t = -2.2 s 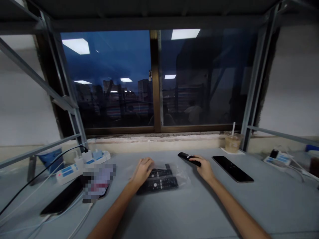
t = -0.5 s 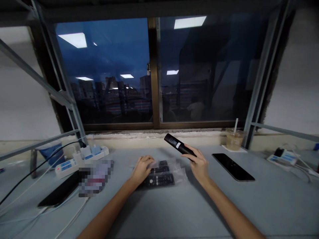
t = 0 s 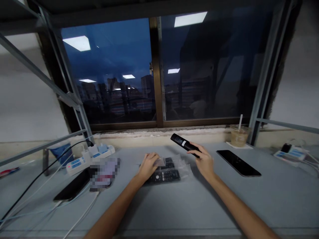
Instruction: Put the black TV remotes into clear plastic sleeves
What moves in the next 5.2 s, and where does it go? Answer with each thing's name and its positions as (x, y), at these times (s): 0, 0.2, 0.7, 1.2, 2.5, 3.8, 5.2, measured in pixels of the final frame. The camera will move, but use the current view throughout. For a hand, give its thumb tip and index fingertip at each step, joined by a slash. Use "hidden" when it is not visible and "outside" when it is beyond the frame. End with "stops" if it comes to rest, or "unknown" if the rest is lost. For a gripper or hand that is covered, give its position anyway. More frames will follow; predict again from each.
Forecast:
black TV remote: (186, 145) (185, 146) (179, 147) (187, 149) (183, 157) (168, 162) (160, 161)
clear plastic sleeve: hidden (158, 160) (159, 159) (161, 160) (163, 166) (165, 162) (167, 160)
left hand: (156, 163)/(161, 161) (154, 161)/(160, 160) (156, 160)/(159, 159) (163, 161)/(162, 156) (169, 169)/(166, 162) (162, 168)/(165, 157) (168, 169)/(165, 155)
right hand: (198, 157)/(187, 153) (197, 156)/(186, 153) (194, 155)/(181, 157) (198, 145)/(198, 142) (191, 148)/(190, 148) (177, 155)/(181, 165) (183, 152)/(174, 154)

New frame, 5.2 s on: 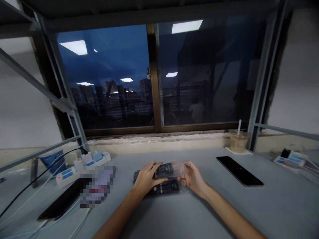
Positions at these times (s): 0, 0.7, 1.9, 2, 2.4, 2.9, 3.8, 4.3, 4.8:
black TV remote: (158, 171) (163, 171) (158, 162) stops
clear plastic sleeve: (165, 170) (167, 170) (161, 162) stops
left hand: (166, 179)/(163, 164) (166, 177)/(165, 162) (176, 196)/(179, 184) (176, 197)/(179, 185) (156, 167)/(157, 161) (152, 170)/(149, 163) (137, 168)/(137, 164) stops
right hand: (182, 161)/(172, 163) (180, 163)/(181, 167) (175, 163)/(173, 157) (174, 163)/(172, 157) (175, 163)/(175, 157) (175, 167)/(174, 159) (186, 167)/(184, 161) stops

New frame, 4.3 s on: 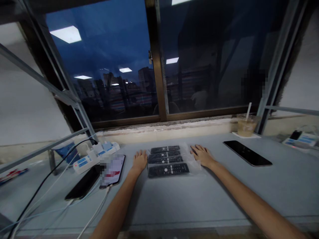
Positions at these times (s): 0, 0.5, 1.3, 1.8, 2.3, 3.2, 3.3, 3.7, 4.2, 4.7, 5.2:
black TV remote: (165, 149) (165, 149) (165, 149) (165, 149) (165, 149) (168, 148) (167, 149) (163, 148) (142, 146) (139, 146) (139, 146)
black TV remote: (168, 171) (168, 171) (168, 171) (168, 171) (168, 171) (169, 169) (169, 169) (167, 165) (152, 156) (153, 156) (162, 161)
black TV remote: (166, 160) (166, 160) (166, 160) (166, 160) (166, 160) (168, 160) (168, 160) (165, 157) (147, 152) (144, 154) (144, 154)
black TV remote in clear sleeve: (164, 155) (164, 155) (164, 155) (164, 155) (164, 155) (167, 154) (167, 154) (164, 152) (145, 149) (141, 150) (141, 150)
clear plastic sleeve: (169, 148) (169, 148) (169, 148) (169, 148) (169, 148) (170, 148) (170, 148) (166, 146) (145, 144) (142, 144) (142, 144)
clear plastic sleeve: (175, 170) (175, 170) (175, 170) (175, 170) (175, 170) (175, 168) (175, 169) (173, 164) (156, 153) (158, 153) (168, 159)
clear plastic sleeve: (171, 159) (171, 159) (171, 159) (171, 159) (171, 159) (173, 159) (173, 159) (170, 156) (151, 149) (148, 151) (148, 151)
left hand: (146, 155)/(145, 151) (146, 156)/(145, 152) (147, 156)/(145, 151) (146, 156)/(145, 152) (146, 157)/(147, 153) (173, 170)/(169, 149) (177, 178)/(172, 150) (176, 170)/(168, 150) (160, 156)/(149, 147) (161, 157)/(158, 151) (171, 164)/(169, 155)
right hand: (192, 152)/(191, 147) (192, 152)/(191, 147) (192, 152)/(191, 147) (192, 152)/(191, 147) (192, 152)/(191, 147) (192, 152)/(191, 147) (192, 152)/(191, 147) (192, 152)/(192, 147) (192, 152)/(191, 147) (190, 152)/(186, 149) (186, 151)/(185, 152)

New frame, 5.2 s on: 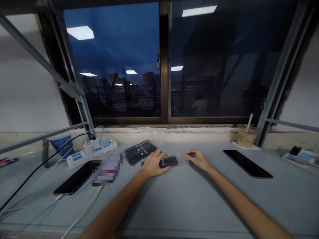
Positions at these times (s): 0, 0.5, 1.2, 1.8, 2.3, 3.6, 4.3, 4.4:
clear plastic sleeve: (166, 161) (167, 160) (167, 157) (166, 157) (168, 156) (168, 155) (174, 149) (178, 145)
left hand: (169, 167)/(168, 157) (171, 166)/(165, 159) (169, 163)/(163, 157) (168, 164)/(162, 155) (168, 163)/(165, 154) (163, 155)/(160, 150) (157, 151)/(153, 151) (154, 149)/(151, 147)
right hand: (185, 155)/(185, 156) (183, 160)/(184, 159) (184, 152)/(185, 154) (181, 153)/(182, 156) (181, 156)/(178, 155) unknown

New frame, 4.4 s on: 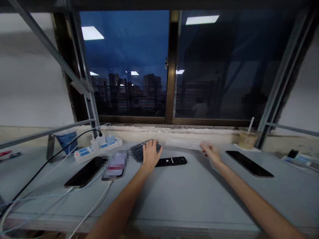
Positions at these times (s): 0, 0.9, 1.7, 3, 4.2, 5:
black TV remote: (144, 154) (149, 151) (164, 150) (171, 153) (170, 156) (168, 156)
clear plastic sleeve: (183, 144) (201, 148) (193, 146) stops
clear plastic sleeve: hidden (153, 148) (170, 148) (175, 152) (172, 146) (180, 154)
left hand: (161, 147)/(158, 145) (151, 155)/(148, 150) (163, 156)/(166, 146) (171, 159)/(174, 148) (161, 151)/(161, 153) (169, 153)/(170, 146)
right hand: (201, 144)/(201, 145) (212, 151)/(221, 145) (191, 146)/(187, 148) (188, 152)/(187, 154) (183, 154)/(180, 153) (187, 151)/(186, 145)

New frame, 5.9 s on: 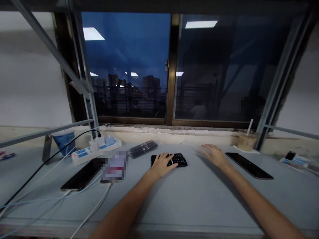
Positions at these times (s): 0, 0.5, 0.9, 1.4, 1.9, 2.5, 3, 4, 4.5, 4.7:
black TV remote in clear sleeve: (144, 149) (144, 149) (144, 149) (144, 149) (145, 150) (146, 151) (162, 149) (165, 154) (167, 155) (170, 156)
clear plastic sleeve: (197, 149) (190, 145) stops
left hand: (178, 164)/(174, 156) (178, 164)/(174, 156) (177, 162)/(173, 155) (150, 153)/(148, 149) (145, 154)/(145, 147) (148, 155)/(144, 150) (162, 155)/(162, 146) (166, 159)/(168, 151) (170, 161)/(172, 151) (172, 162)/(175, 152)
right hand: (203, 151)/(201, 147) (206, 150)/(201, 149) (202, 156)/(200, 153) (199, 156)/(201, 150) (199, 150)/(196, 147) (194, 150)/(190, 151) (190, 150)/(187, 148) (192, 148)/(190, 151) (189, 154)/(188, 155) (190, 153)/(189, 157)

